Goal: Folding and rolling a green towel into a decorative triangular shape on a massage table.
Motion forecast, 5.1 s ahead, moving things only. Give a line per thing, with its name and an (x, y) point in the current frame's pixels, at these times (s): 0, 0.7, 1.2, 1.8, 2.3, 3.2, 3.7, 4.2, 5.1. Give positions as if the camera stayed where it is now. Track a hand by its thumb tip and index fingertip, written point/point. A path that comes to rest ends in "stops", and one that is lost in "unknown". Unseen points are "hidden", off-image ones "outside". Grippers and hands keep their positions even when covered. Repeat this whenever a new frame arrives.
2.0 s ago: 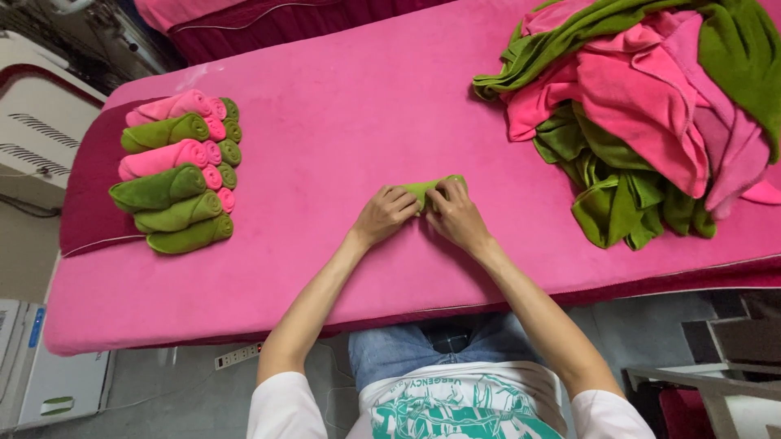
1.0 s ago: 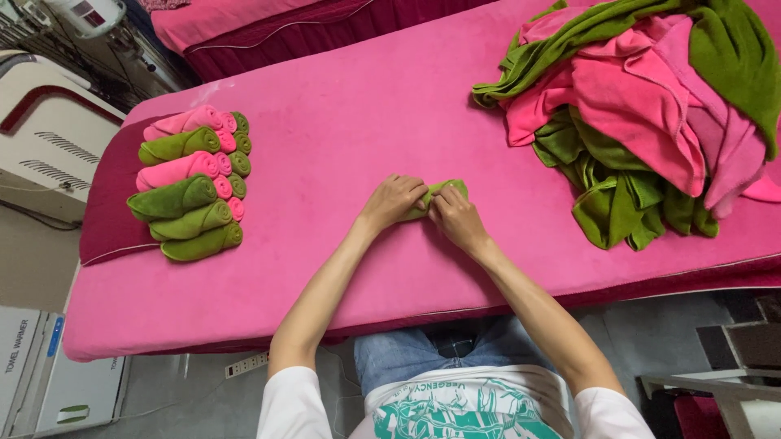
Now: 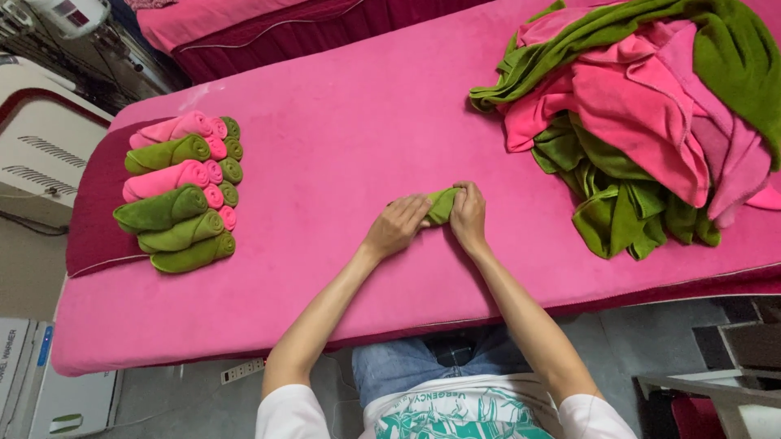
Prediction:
rolled green towel: (430, 209) (429, 213) (430, 215) (431, 264) (433, 258) (429, 234) (424, 226) (421, 204) (196, 162)
left hand: (433, 222)/(433, 200) (426, 225)/(433, 210) (429, 228)/(429, 210) (427, 272)/(427, 245) (436, 274)/(441, 238) (433, 239)/(436, 206) (449, 257)/(442, 210) (446, 227)/(439, 180) (226, 177)/(217, 139)
right hand: (464, 188)/(455, 184) (467, 200)/(452, 190) (467, 198)/(451, 188) (446, 272)/(445, 244) (448, 265)/(448, 240) (456, 245)/(470, 210) (458, 242)/(478, 206) (465, 238)/(479, 207) (472, 238)/(482, 213)

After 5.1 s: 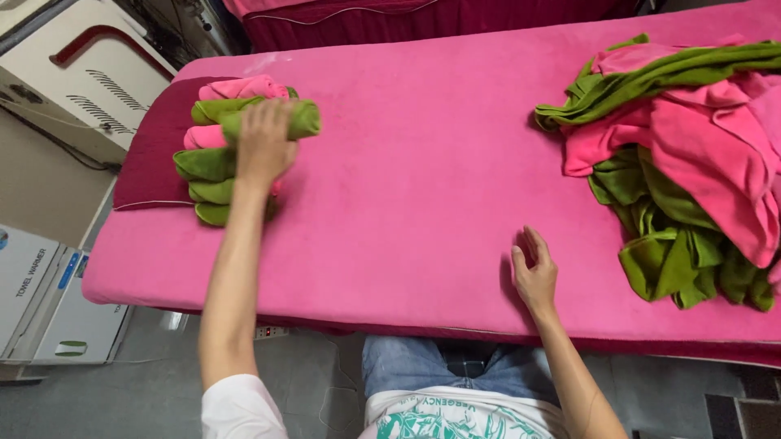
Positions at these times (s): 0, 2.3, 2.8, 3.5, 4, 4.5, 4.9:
rolled green towel: (271, 121) (209, 83) stops
loose green towel: (689, 65) (689, 65) (689, 65) (689, 65) (689, 65) (689, 65) (721, 64)
right hand: (514, 248)/(529, 226) (501, 252)/(509, 231) (499, 252)/(505, 233) (505, 252)/(507, 236) (508, 253)/(513, 234) outside outside

